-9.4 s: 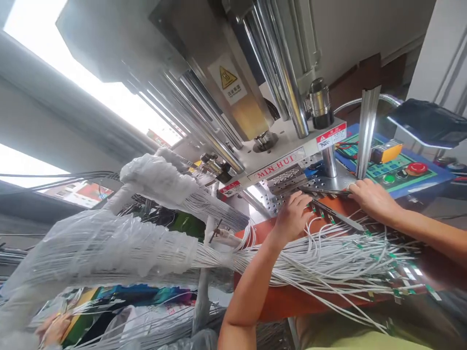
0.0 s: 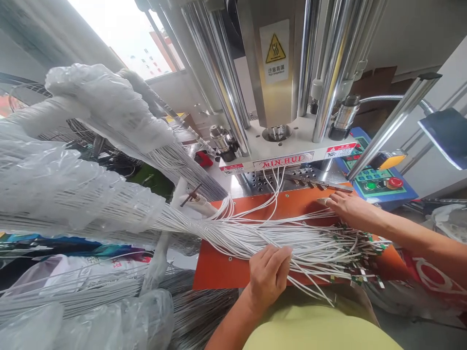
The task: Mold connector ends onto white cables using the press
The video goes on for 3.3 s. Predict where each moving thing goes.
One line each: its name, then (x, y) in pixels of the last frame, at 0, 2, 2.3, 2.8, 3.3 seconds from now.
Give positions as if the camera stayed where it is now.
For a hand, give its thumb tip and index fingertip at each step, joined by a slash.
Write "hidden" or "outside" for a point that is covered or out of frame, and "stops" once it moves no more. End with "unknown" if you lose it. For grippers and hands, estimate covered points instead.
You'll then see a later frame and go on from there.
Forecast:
slotted metal fixture bar: (323, 187) hidden (313, 181) (309, 187) (309, 191)
small bunch of white cables: hidden (305, 221) (305, 213) (304, 211) (306, 216)
left hand: (286, 258)/(294, 252) (329, 197)/(324, 200) (324, 193)/(317, 196) (319, 199)/(314, 202) (322, 205)/(316, 207)

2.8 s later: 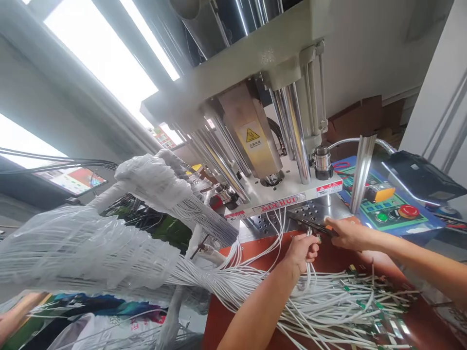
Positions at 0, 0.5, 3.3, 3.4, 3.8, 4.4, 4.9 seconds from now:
right hand: (337, 237)/(329, 232) (331, 241)/(328, 240) (323, 247)/(323, 240) (323, 247)/(323, 240) (322, 248)/(324, 241) (324, 247)/(327, 241) (323, 247)/(329, 243)

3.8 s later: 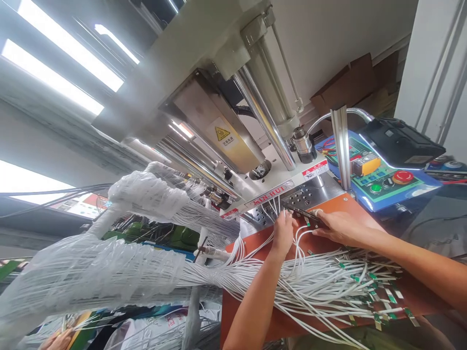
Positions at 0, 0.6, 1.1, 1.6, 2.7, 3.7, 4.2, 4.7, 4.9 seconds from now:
left hand: (292, 212)/(296, 216) (285, 210)/(290, 207) (299, 221)/(299, 216) (303, 224)/(305, 221) (301, 222)/(303, 220) (302, 226)/(305, 224) (301, 225)/(305, 222) (285, 212)/(286, 211) (279, 208)/(279, 206)
right hand: (317, 230)/(319, 223) (318, 229)/(321, 223) (317, 229)/(323, 224) (318, 230)/(325, 227) (316, 233)/(325, 231) (317, 232)/(324, 229) (317, 232)/(320, 227) stops

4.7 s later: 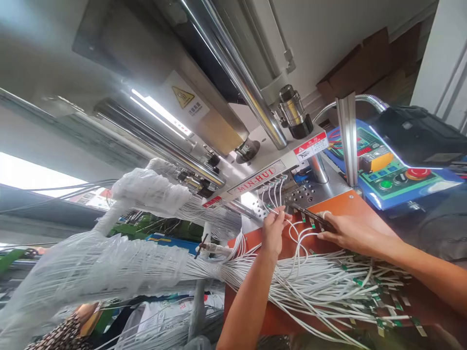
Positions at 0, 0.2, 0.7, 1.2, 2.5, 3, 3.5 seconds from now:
left hand: (286, 211)/(287, 210) (279, 206)/(279, 204) (287, 210)/(288, 209) (295, 217)/(298, 218) stops

